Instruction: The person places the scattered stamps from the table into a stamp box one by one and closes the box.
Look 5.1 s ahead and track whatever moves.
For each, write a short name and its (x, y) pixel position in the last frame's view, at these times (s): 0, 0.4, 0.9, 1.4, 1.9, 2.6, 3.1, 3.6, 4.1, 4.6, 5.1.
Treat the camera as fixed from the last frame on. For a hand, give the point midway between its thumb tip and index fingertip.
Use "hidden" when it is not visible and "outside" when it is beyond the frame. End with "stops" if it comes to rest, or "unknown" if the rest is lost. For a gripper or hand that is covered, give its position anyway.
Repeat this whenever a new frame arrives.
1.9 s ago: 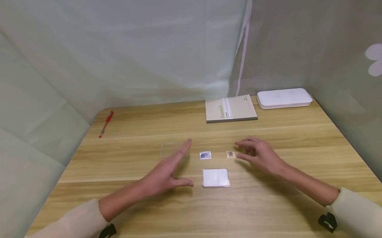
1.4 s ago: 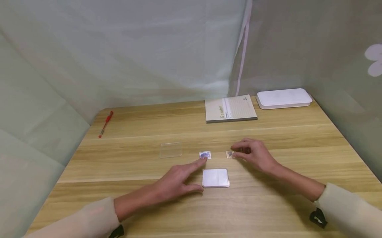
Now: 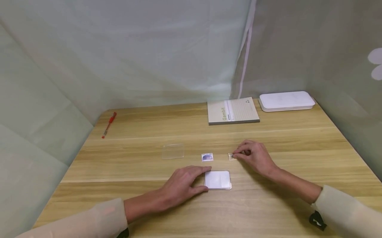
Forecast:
small tan stamp: (232, 157) (231, 157) (230, 158) (230, 167) (225, 179) stops
left hand: (204, 180) (204, 179) (204, 179) (204, 179) (204, 179) (204, 179) (204, 179) (204, 179) (204, 179) (205, 178) (198, 160)
right hand: (228, 156) (227, 157) (228, 159) (227, 167) (221, 180) (219, 179) (218, 178) (218, 180) (217, 180) (215, 176) (216, 179)

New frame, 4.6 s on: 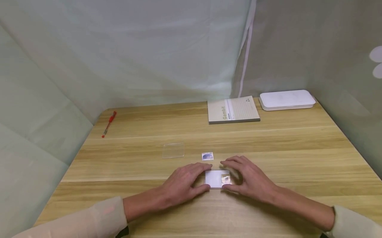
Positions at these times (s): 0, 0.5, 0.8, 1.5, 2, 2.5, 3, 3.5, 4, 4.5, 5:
blue and white stamp: (208, 156) (208, 156) (208, 156) (207, 156) (207, 156) (207, 156) (209, 158) (210, 164) (212, 177) stops
left hand: (205, 177) (198, 160) (196, 156) (197, 154) (197, 155) (198, 155) (198, 157) (200, 164) (202, 175) stops

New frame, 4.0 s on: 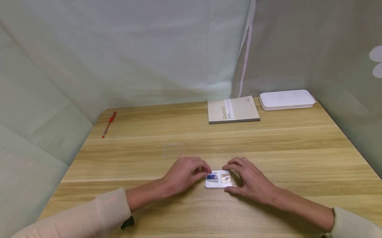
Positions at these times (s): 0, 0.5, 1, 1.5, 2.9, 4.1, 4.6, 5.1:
left hand: (203, 175) (204, 177) (204, 177) (204, 177) (203, 176) (178, 151) (162, 149) (159, 151)
right hand: (218, 180) (217, 180) (217, 180) (218, 180) (218, 181) (209, 158) (190, 152) (179, 150)

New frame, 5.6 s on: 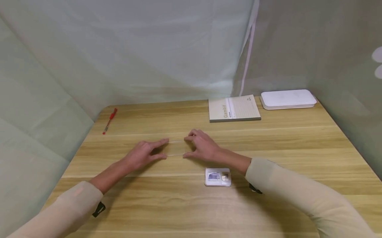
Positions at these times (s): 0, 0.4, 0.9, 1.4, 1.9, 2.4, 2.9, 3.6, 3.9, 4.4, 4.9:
clear plastic lid: (175, 148) (175, 149) (178, 150) (196, 155) (212, 163) (217, 174) stops
left hand: (160, 149) (161, 150) (164, 151) (183, 155) (198, 163) (202, 173) (204, 176) stops
right hand: (177, 148) (176, 149) (179, 150) (199, 154) (216, 163) (221, 174) (222, 177) stops

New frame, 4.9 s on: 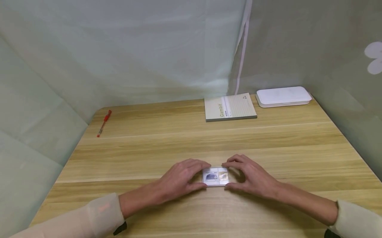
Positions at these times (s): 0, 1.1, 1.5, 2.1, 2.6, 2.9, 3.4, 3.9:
small tan stamp: (223, 176) (223, 176) (223, 176) (223, 176) (223, 176) (223, 176) (222, 172) (220, 164)
blue and white stamp: (212, 177) (212, 177) (212, 177) (212, 177) (212, 177) (212, 177) (210, 173) (208, 165)
clear plastic lid: (215, 177) (216, 176) (216, 176) (215, 176) (216, 176) (216, 176) (215, 173) (212, 165)
white stamp box base: (215, 177) (215, 177) (215, 177) (215, 177) (216, 177) (216, 177) (215, 174) (212, 166)
left hand: (203, 177) (203, 178) (204, 178) (200, 176) (200, 178) (200, 178) (200, 174) (197, 165)
right hand: (217, 177) (217, 177) (217, 177) (219, 176) (219, 176) (219, 176) (218, 174) (216, 166)

